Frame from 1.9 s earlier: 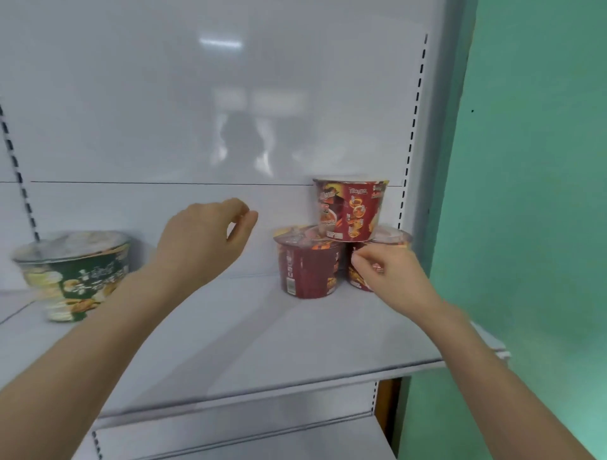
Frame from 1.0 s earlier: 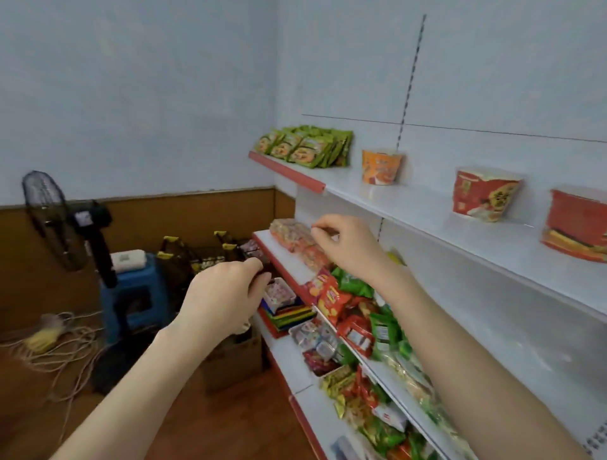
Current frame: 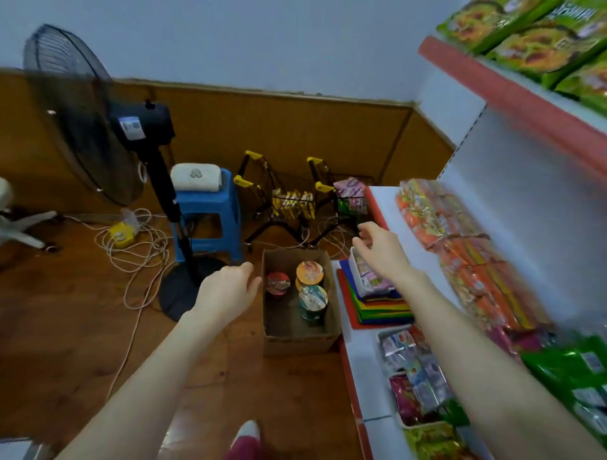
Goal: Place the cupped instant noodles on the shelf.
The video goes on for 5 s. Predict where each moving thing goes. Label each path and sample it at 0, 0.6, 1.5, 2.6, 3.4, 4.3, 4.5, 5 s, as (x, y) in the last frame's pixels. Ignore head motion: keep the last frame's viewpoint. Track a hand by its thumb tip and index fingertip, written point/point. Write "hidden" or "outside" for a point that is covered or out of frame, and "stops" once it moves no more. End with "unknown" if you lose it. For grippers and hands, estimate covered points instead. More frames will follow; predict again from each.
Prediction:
green instant noodle cup: (313, 300) (313, 300) (313, 297) (285, 281) (299, 218) (391, 144) (433, 149) hidden
green instant noodle cup: (312, 316) hidden hidden (310, 310) (309, 280) (367, 277) (369, 307) hidden
left hand: (261, 269)/(253, 265) (288, 248)/(280, 250) (308, 296)/(300, 295) (276, 279)/(270, 280) (288, 210)/(281, 214) (378, 89)/(362, 105) (417, 75)/(388, 99) unknown
right hand: (354, 236)/(357, 222) (341, 252)/(346, 252) (325, 318)/(327, 317) (315, 316)/(317, 318) (323, 269)/(321, 270) (417, 250)/(405, 262) (441, 281)/(427, 301) unknown

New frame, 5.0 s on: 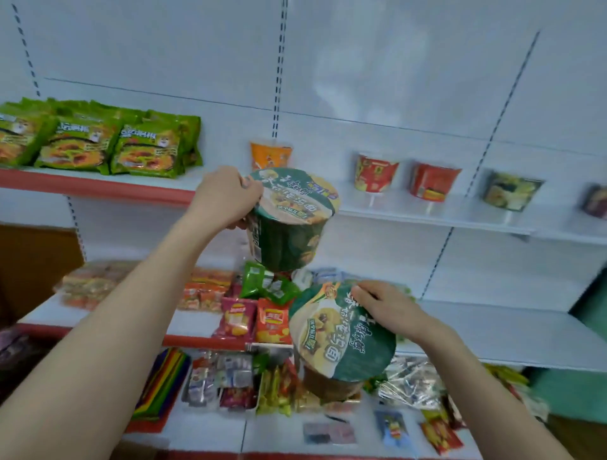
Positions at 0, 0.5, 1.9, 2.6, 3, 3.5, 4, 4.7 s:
green instant noodle cup: (289, 218) (539, 203) (552, 142) (543, 163) (543, 163) (543, 164) (565, 163) hidden
green instant noodle cup: (341, 340) outside (547, 204) (538, 202) (540, 202) (543, 200) (577, 195) hidden
left hand: (257, 182)/(252, 204) (530, 170)/(515, 185) (545, 124)/(540, 133) (536, 145)/(533, 153) (537, 144)/(536, 152) (542, 128)/(530, 144) (573, 165)/(553, 176) (460, 290)/(455, 314)
right hand: (348, 285)/(354, 305) outside (569, 186)/(565, 194) (554, 181)/(550, 189) (554, 181)/(552, 188) (564, 169)/(560, 181) (593, 172)/(587, 175) (444, 222)/(440, 230)

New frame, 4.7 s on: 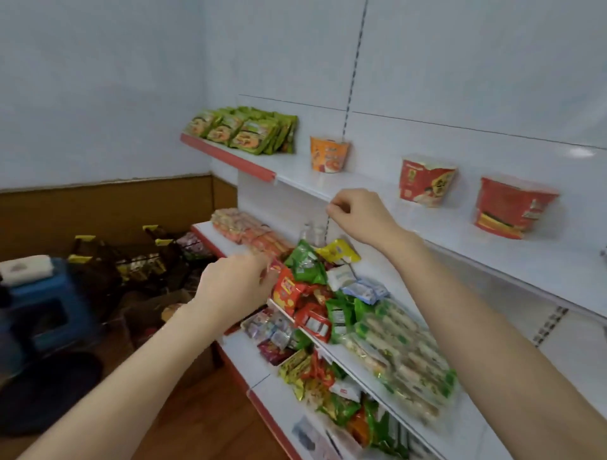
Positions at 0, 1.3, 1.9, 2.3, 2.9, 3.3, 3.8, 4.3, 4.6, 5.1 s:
orange instant noodle cup: (173, 311) (173, 311) (173, 311) (173, 311) (174, 311) (166, 308) (151, 277) (133, 230) (118, 208) (101, 162)
orange instant noodle cup: hidden (176, 326) (176, 326) (176, 326) (176, 326) (175, 329) (168, 312) (155, 265) (143, 237) (122, 209)
left hand: (277, 260)/(259, 277) (99, 249)/(93, 257) (142, 284)/(138, 291) (159, 315)/(153, 323) (166, 310)/(163, 315) (156, 306)/(154, 310) (139, 278)/(137, 285) (119, 233)/(118, 240) (104, 208)/(104, 216) (85, 150)/(81, 161)
right hand: (329, 205)/(331, 215) (156, 234)/(158, 237) (180, 284)/(184, 286) (185, 329)/(187, 330) (187, 326)/(189, 332) (188, 327)/(191, 331) (185, 314)/(188, 318) (174, 269)/(173, 273) (166, 243)/(165, 248) (162, 209)/(159, 215)

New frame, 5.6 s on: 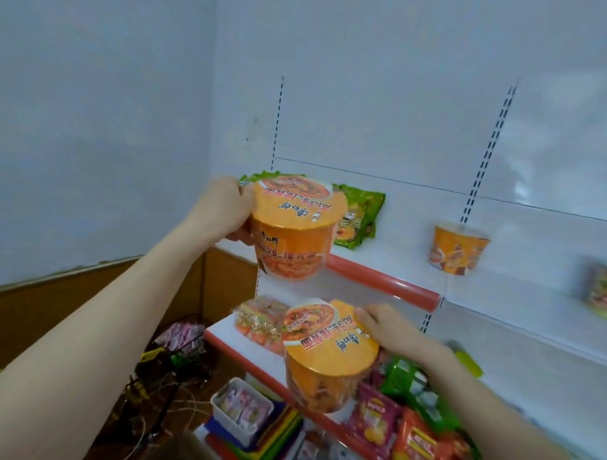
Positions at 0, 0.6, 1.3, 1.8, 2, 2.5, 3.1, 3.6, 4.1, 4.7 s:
orange instant noodle cup: (295, 227) (509, 170) (496, 195) (491, 208) (493, 211) (487, 219) stops
orange instant noodle cup: (329, 354) (534, 285) (533, 272) (522, 267) (521, 267) (517, 269) (518, 268) (512, 269) stops
left hand: (246, 186)/(247, 210) (469, 141)/(473, 157) (474, 165)/(474, 178) (484, 173)/(475, 186) (485, 176)/(478, 190) (480, 189)/(472, 201) (472, 186)/(470, 202) (483, 176)/(465, 190) (489, 261)/(468, 266) (310, 346)/(294, 355)
right hand: (353, 308)/(367, 329) (576, 249)/(578, 275) (582, 257)/(578, 267) (565, 252)/(563, 264) (562, 253)/(559, 264) (559, 253)/(556, 263) (567, 247)/(559, 264) (578, 254)/(575, 264) (557, 250)/(549, 255) (358, 269)/(348, 271)

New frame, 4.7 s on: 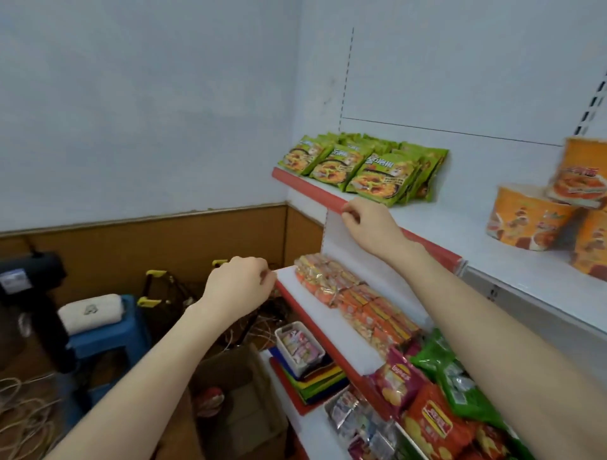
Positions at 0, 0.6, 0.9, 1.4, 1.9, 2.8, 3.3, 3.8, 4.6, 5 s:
red instant noodle cup: (209, 402) (209, 402) (209, 402) (209, 402) (209, 402) (218, 383) (217, 328) (209, 260) (357, 253) outside
left hand: (278, 262)/(270, 269) (178, 289)/(174, 298) (187, 299)/(184, 306) (210, 349)/(206, 358) (214, 401)/(209, 412) (224, 392)/(214, 399) (224, 348)/(207, 344) (215, 289)/(197, 274) (352, 315)/(335, 275) outside
right hand: (346, 208)/(342, 212) (229, 243)/(229, 244) (234, 266)/(235, 266) (239, 323)/(240, 325) (229, 375)/(231, 377) (230, 371)/(231, 377) (229, 312)/(231, 320) (227, 241)/(230, 251) (417, 224)/(418, 251) unknown

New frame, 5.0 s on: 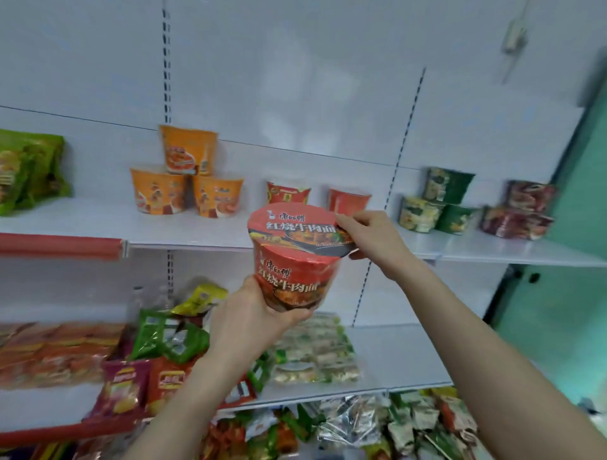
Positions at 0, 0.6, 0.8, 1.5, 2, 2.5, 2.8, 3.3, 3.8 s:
red instant noodle cup: (299, 254) (410, 208) (407, 202) (400, 217) (407, 213) (396, 210) (391, 208) (392, 209) (408, 209)
left hand: (311, 310)/(268, 283) (414, 244)/(380, 225) (411, 232)/(378, 215) (391, 241)/(365, 241) (391, 241)/(366, 239) (390, 241)/(366, 238) (390, 241)/(365, 238) (392, 240)/(365, 241) (443, 243)/(427, 240)
right hand: (334, 214)/(334, 234) (439, 186)/(434, 198) (434, 184)/(430, 195) (419, 201)/(419, 210) (407, 201)/(401, 203) (398, 195)/(393, 199) (393, 194)/(389, 197) (396, 191)/(393, 200) (442, 215)/(437, 221)

